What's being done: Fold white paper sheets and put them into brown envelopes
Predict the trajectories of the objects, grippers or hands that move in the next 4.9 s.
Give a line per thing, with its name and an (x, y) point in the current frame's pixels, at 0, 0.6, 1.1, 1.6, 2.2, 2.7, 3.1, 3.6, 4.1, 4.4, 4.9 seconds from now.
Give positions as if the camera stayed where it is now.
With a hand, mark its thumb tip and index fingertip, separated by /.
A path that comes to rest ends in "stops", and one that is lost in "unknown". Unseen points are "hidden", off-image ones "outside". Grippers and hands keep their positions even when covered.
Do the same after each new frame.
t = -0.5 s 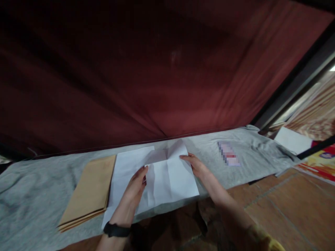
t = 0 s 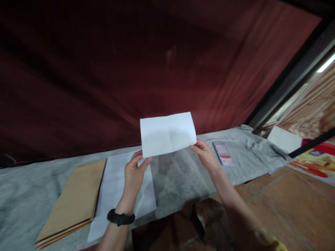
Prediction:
white paper sheet: (168, 135) (180, 167) (178, 167) (176, 164) (176, 167) (176, 168) (174, 168) (172, 166) (175, 162) (176, 153) (180, 159)
left hand: (152, 159)/(149, 158) (160, 184)/(165, 180) (168, 181)/(166, 176) (164, 175)/(155, 160) (162, 177)/(164, 168) (177, 184)/(179, 170) (177, 181)/(171, 169) (168, 182)/(168, 174) (168, 177)/(171, 171) (171, 169)/(158, 153) (167, 166)/(160, 161)
right hand: (190, 147)/(189, 143) (196, 169)/(195, 169) (198, 169)/(197, 171) (195, 164)/(192, 160) (195, 166)/(193, 161) (172, 169)/(169, 162) (179, 167)/(179, 158) (183, 165)/(183, 156) (171, 181)/(169, 165) (180, 159)/(174, 155) (193, 158)/(184, 157)

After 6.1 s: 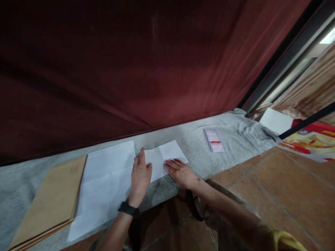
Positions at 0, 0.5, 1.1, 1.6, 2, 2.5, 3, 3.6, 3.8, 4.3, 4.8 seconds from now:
left hand: (149, 163)/(143, 149) (164, 162)/(165, 155) (162, 160)/(163, 153) (171, 184)/(171, 174) (173, 182)/(172, 173) (172, 182)/(173, 172) (172, 182)/(173, 175) (172, 182)/(173, 174) (171, 183)/(173, 174) (159, 171)/(163, 165) (161, 161)/(164, 153)
right hand: (169, 173)/(163, 167) (169, 174)/(163, 167) (169, 174)/(165, 170) (170, 169)/(168, 171) (167, 165)/(163, 163) (161, 154)/(157, 150) (170, 169)/(163, 166) (163, 158)/(158, 153) (163, 156)/(157, 151) (170, 169)/(163, 165) (170, 173)/(164, 168)

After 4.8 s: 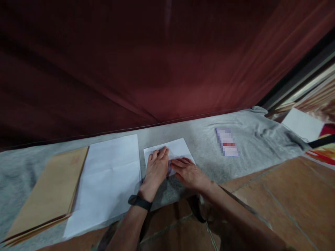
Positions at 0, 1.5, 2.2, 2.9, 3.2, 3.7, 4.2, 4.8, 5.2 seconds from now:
white paper sheet: (167, 159) (169, 159) (169, 159) (169, 158) (168, 158) (169, 159) (167, 160) (167, 157) (169, 149)
left hand: (166, 160)/(169, 151) (167, 162)/(172, 153) (166, 156)/(167, 147) (168, 162)/(169, 152) (172, 171)/(172, 158) (176, 178)/(177, 168) (178, 183)/(174, 164) (171, 173)/(162, 161) (168, 165)/(158, 151)
right hand: (175, 175)/(169, 169) (177, 176)/(170, 170) (182, 171)/(174, 166) (178, 171)/(171, 169) (181, 159)/(176, 152) (168, 160)/(164, 154) (174, 155)/(174, 145) (186, 150)/(187, 149) (186, 142)/(186, 143)

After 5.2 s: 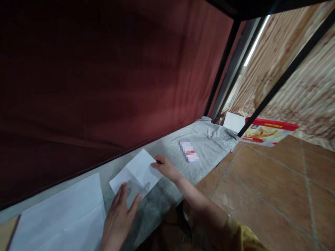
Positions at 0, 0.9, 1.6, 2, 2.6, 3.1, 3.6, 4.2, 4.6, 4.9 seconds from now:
white paper sheet: (136, 178) (136, 188) (139, 191) (138, 189) stops
left hand: (137, 195)/(125, 184) (132, 200)/(135, 198) (131, 215)/(137, 204) (128, 204)/(129, 205) (127, 200)/(128, 197) (128, 200)/(117, 186) (127, 201)/(118, 187) (138, 200)/(138, 188) (148, 210)/(150, 191) (148, 208)/(139, 193)
right hand: (152, 164)/(151, 165) (145, 193)/(142, 193) (160, 188)/(155, 189) (156, 184)/(157, 189) (157, 181)/(156, 182) (156, 181)/(155, 172) (154, 181)/(154, 173) (153, 182)/(153, 172) (130, 203)/(128, 189) (140, 194)/(140, 180)

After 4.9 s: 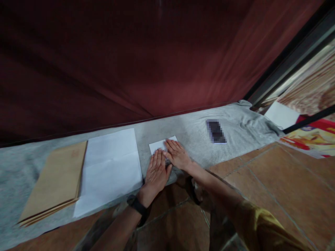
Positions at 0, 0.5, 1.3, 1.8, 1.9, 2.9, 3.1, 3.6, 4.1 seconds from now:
white paper sheet: (164, 149) (163, 148) (166, 148) (168, 144) (168, 138) (168, 152) (169, 150) stops
left hand: (169, 166)/(163, 153) (167, 157)/(164, 145) (166, 155)/(157, 144) (166, 152)/(158, 142) (166, 149)/(160, 140) (154, 151)/(151, 144) (159, 156)/(156, 145) (173, 168)/(163, 154) (167, 172)/(167, 157)
right hand: (164, 154)/(165, 143) (169, 151)/(171, 140) (178, 143)/(176, 139) (177, 139)/(178, 143) (181, 135)/(181, 138) (179, 147)/(176, 145) (180, 146)/(178, 143) (181, 145)/(178, 141) (157, 166)/(155, 155)

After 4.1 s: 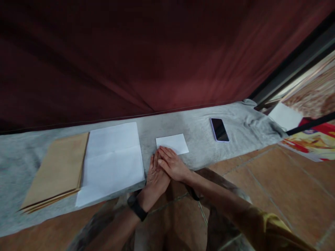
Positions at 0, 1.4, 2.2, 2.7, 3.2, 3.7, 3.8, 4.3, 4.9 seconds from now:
left hand: (169, 167)/(169, 153) (172, 168)/(167, 155) (171, 171)/(164, 160) (167, 150)/(163, 140) (169, 152)/(162, 141) (168, 152)/(162, 141) (169, 152)/(162, 141) (174, 164)/(165, 150) (175, 168)/(166, 153)
right hand: (160, 160)/(157, 150) (165, 153)/(161, 145) (167, 153)/(164, 143) (172, 151)/(170, 141) (178, 145)/(178, 135) (171, 148)/(170, 138) (171, 148)/(170, 138) (171, 148)/(170, 138) (170, 150)/(167, 141)

